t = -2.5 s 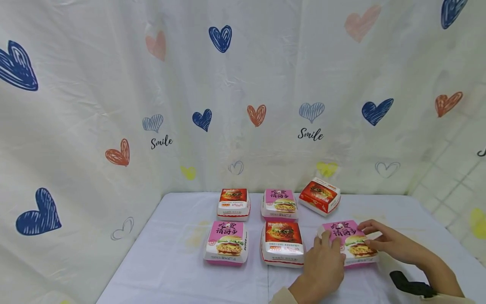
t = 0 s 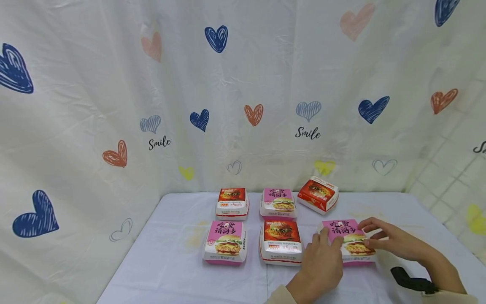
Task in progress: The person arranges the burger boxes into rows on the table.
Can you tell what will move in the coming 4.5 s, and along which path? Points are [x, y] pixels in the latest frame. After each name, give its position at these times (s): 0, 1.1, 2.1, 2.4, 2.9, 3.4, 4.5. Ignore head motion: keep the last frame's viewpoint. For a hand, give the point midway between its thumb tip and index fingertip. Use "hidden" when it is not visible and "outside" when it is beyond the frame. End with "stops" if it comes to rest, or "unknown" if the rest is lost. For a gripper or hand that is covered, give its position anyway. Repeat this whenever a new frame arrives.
left hand: [350, 249] [317, 188] [323, 193] [325, 197] [326, 200] stops
right hand: [369, 235] [359, 213] [340, 194] [337, 195] [338, 197] [340, 198] [346, 200]

